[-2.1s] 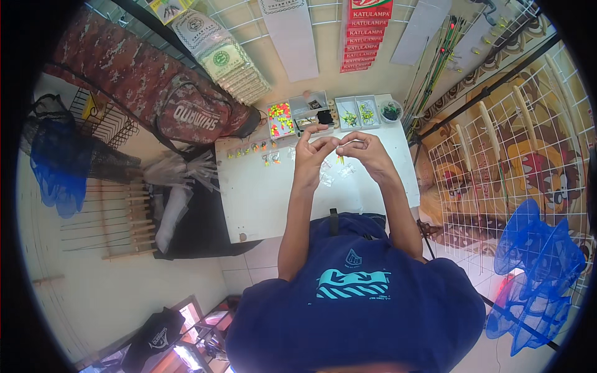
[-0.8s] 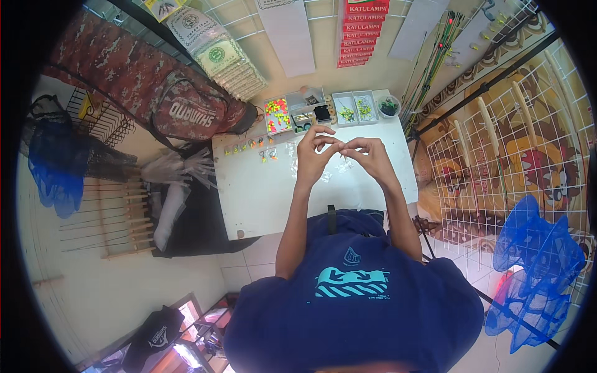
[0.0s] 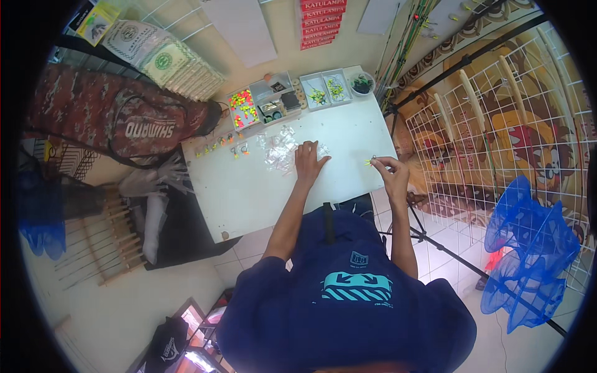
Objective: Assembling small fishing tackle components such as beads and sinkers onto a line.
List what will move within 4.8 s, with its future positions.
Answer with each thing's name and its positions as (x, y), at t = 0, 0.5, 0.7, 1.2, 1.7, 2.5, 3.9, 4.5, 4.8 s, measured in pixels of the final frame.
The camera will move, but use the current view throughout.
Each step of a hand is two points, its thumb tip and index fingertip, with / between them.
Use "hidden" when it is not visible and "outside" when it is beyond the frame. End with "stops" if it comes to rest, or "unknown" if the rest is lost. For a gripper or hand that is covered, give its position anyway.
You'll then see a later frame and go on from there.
small yellow and orange tackle rig: (370, 162) (367, 151) (361, 146) (347, 133) (339, 136) (338, 144) (336, 152) stops
small clear plastic bag: (322, 151) (323, 152) (326, 145) (332, 142) (332, 138) (335, 143) (338, 148) stops
left hand: (329, 157)/(317, 143) (328, 154)/(321, 146) (331, 151)/(324, 142) (337, 150)/(327, 135) (336, 148)/(324, 133) (338, 152)/(331, 137) (342, 153)/(336, 138) stops
right hand: (372, 161)/(374, 161) (370, 151)/(372, 150) (364, 146)/(365, 145) (352, 135)/(352, 132) (347, 140)/(349, 135) (345, 145)/(347, 141) (349, 152)/(351, 146) (346, 152)/(345, 148) (352, 150)/(347, 145)

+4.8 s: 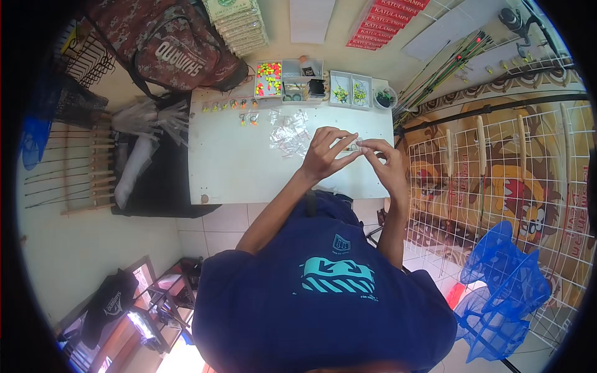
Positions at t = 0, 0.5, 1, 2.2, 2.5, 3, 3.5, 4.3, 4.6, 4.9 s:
small yellow and orange tackle rig: (352, 147) (353, 149) (357, 151) (351, 169) (342, 177) (345, 179) (342, 191) (253, 161) (236, 147) (231, 129)
small clear plastic bag: (354, 145) (355, 147) (357, 148) (351, 167) (343, 175) (344, 177) (340, 189) (252, 158) (233, 143) (230, 126)
left hand: (355, 153)/(356, 137) (356, 155)/(359, 138) (354, 155)/(356, 140) (345, 156)/(344, 155) (339, 164)/(337, 163) (337, 166)/(335, 165) (327, 178)/(326, 174) (261, 163)/(260, 159) (244, 151)/(240, 149) (240, 138)/(233, 133)
right hand: (364, 150)/(361, 145) (361, 150)/(359, 147) (367, 147)/(364, 143) (352, 158)/(358, 148) (346, 164)/(354, 156) (348, 165)/(355, 158) (341, 172)/(344, 164) (268, 161)/(268, 158) (248, 147)/(251, 145) (250, 141)/(251, 138)

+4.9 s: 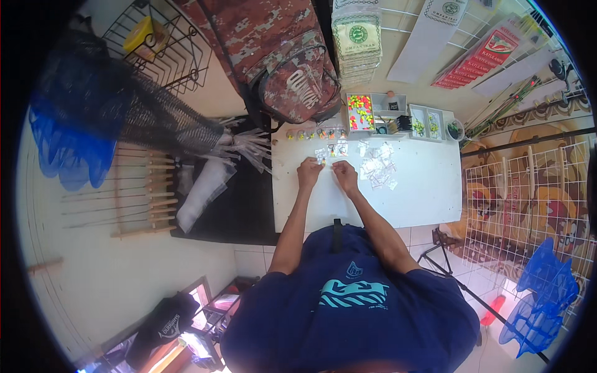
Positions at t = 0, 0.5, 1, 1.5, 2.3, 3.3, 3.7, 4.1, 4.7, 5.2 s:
small clear plastic bag: hidden hidden hidden hidden hidden (383, 182) (382, 183) (398, 182) (404, 182) (406, 177)
left hand: (324, 166)/(316, 160) (325, 171)/(322, 158) (326, 167)/(323, 153) (326, 166)/(323, 153) (348, 195)/(347, 180) (382, 194)/(385, 180) (383, 192)/(383, 188) (397, 179)/(395, 180) (402, 181)/(400, 180) (402, 182)/(398, 177)
right hand: (334, 170)/(335, 167) (335, 181)/(332, 174) (336, 180)/(333, 175) (336, 181)/(333, 175) (360, 196)/(357, 192) (396, 190)/(391, 185) (394, 186)/(390, 183) (400, 185)/(397, 179) (409, 182)/(407, 182) (413, 179)/(412, 177)

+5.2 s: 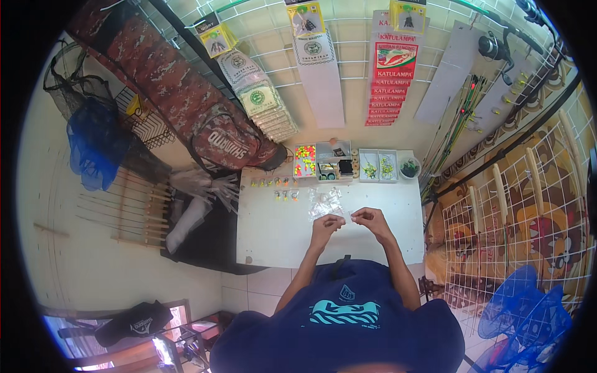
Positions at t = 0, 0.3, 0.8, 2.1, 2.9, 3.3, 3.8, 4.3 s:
small clear plastic bag: (347, 218) (345, 210) (350, 210) (352, 213) (354, 214) (354, 214) (359, 216) (362, 217)
left hand: (343, 223)/(342, 219) (348, 218)/(343, 201) (352, 219)/(350, 201) (353, 223)/(352, 204) (355, 224)/(355, 205) (356, 224)/(356, 205) (360, 225)/(360, 207) (362, 226)/(364, 209)
right hand: (353, 220)/(353, 217) (354, 214)/(356, 213) (356, 210)/(353, 211) (359, 216)/(357, 213) (361, 217)/(360, 212) (362, 217)/(361, 211) stops

